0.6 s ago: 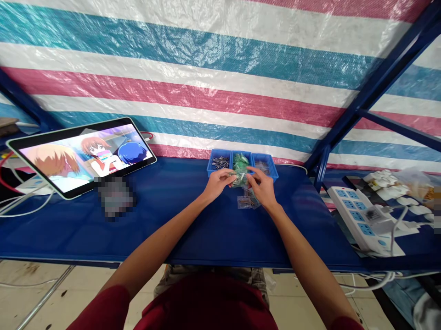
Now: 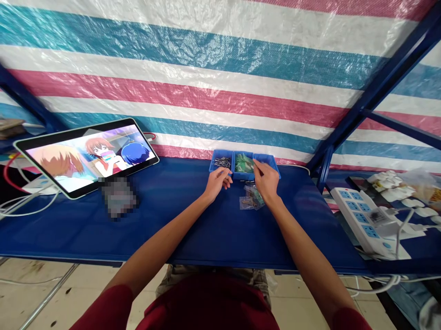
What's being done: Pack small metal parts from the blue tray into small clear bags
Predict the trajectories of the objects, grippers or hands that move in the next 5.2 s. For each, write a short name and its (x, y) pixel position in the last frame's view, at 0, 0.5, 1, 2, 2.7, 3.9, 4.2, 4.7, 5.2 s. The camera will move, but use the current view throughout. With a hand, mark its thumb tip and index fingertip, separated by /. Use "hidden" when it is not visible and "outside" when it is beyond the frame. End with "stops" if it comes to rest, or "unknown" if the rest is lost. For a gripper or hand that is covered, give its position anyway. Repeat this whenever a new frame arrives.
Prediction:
small clear bag of metal parts: hidden hidden (245, 187) (239, 179) (241, 180) (239, 180) (242, 183) stops
left hand: (231, 168)/(231, 174) (233, 171)/(233, 177) (243, 192)/(246, 187) (236, 176)/(236, 177) (239, 180)/(240, 176) (239, 175)/(240, 177) (243, 183)/(242, 185) (241, 177)/(241, 182) (240, 179)/(237, 173)
right hand: (256, 165)/(251, 160) (236, 161)/(240, 166) (247, 171)/(245, 174) (244, 179)/(242, 179) (247, 178)/(246, 181) (245, 180)/(242, 183) (247, 180)/(242, 180) (245, 182)/(242, 184) (246, 184)/(238, 181)

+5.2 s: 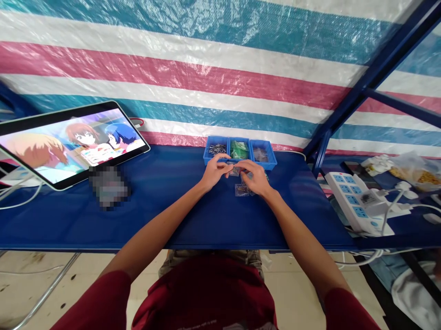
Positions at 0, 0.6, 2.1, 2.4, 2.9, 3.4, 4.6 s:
small clear bag of metal parts: (234, 171) (235, 169) (261, 154) stops
small clear bag of brownish parts: (241, 190) (241, 190) (241, 190) (242, 189) (237, 169) (235, 168) (238, 173)
left hand: (235, 166)/(232, 160) (235, 166)/(232, 172) (238, 174)/(237, 172) (244, 195)/(239, 189) (237, 169)/(233, 169) (233, 170)/(232, 173) (238, 170)/(235, 173)
right hand: (240, 171)/(233, 169) (241, 166)/(237, 169) (265, 152)/(265, 148) (258, 157)/(259, 150) (239, 168)/(239, 170) (241, 170)/(236, 162) (242, 166)/(239, 167)

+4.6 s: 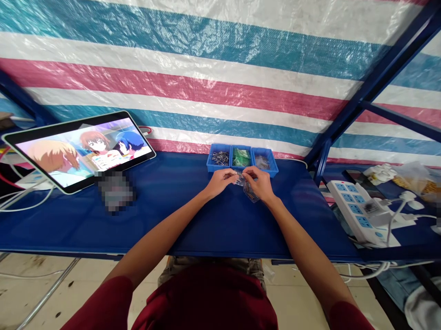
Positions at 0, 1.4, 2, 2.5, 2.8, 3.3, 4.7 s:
small clear bag of brownish parts: (240, 180) (240, 171) (261, 163) stops
pile of clear bags with green parts: (251, 192) (251, 192) (251, 192) (258, 189) (253, 187) (238, 187) (239, 190)
left hand: (240, 177)/(237, 180) (238, 175)/(236, 174) (241, 177)/(240, 182) (255, 201)/(259, 184) (253, 198)/(256, 183) (236, 198)/(241, 185) (233, 165)/(234, 169)
right hand: (244, 173)/(241, 174) (245, 175)/(239, 168) (261, 162)/(263, 160) (265, 182)/(264, 181) (254, 192)/(258, 180) (236, 192)/(242, 181) (238, 166)/(237, 169)

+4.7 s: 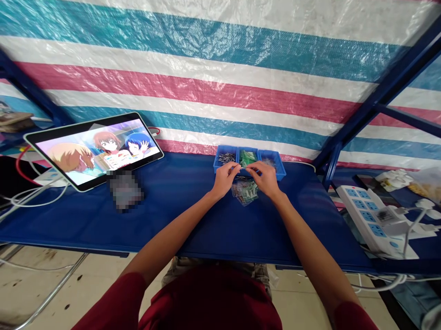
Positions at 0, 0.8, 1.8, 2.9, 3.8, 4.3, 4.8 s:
small dark metal pin: (243, 168) (248, 173) (251, 173) (247, 172) (247, 173) (249, 174) (249, 176)
left hand: (240, 166)/(241, 170) (245, 172)/(243, 177) (245, 171)/(247, 172) (245, 170)/(243, 170) (245, 172)/(243, 174) (238, 166)/(239, 165) (235, 178)/(234, 178)
right hand: (246, 168)/(244, 170) (251, 171)/(253, 182) (257, 167)/(252, 179) (251, 172)/(251, 174) (250, 173)/(248, 173) (254, 169)/(248, 177) (251, 172)/(249, 179)

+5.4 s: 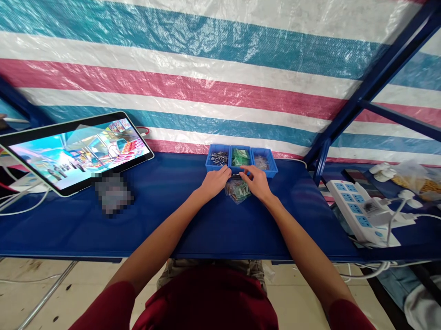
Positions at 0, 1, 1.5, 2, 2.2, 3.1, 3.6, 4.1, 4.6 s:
left hand: (230, 176)/(228, 176) (238, 170)/(235, 174) (239, 173)/(238, 168) (236, 169)/(234, 168) (236, 171)/(236, 166) (236, 171)/(235, 168) (224, 161)/(224, 151) (237, 190)/(229, 185) (235, 183)/(230, 185)
right hand: (241, 173)/(238, 171) (242, 169)/(241, 181) (247, 167)/(244, 174) (239, 174)/(240, 178) (243, 170)/(243, 178) (242, 172)/(239, 173) (242, 171)/(239, 174) stops

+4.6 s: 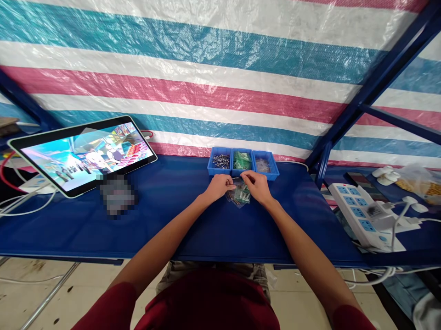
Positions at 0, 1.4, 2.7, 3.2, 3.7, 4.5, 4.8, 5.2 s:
small clear zip bag: (236, 188) (236, 179) (236, 174) (237, 180) (237, 179) (236, 178) (236, 178) (247, 167)
left hand: (237, 186)/(232, 187) (237, 173)/(237, 175) (237, 173)/(234, 168) (239, 174)/(237, 179) (237, 170)/(236, 179) (235, 169)/(238, 176) (235, 170)/(233, 175) (232, 171)/(231, 175)
right hand: (243, 175)/(240, 179) (240, 177)/(239, 179) (240, 178)/(237, 172) (242, 175)/(240, 177) (242, 176)/(239, 177) (242, 175)/(240, 177) (242, 177)/(237, 174) (250, 169)/(249, 168)

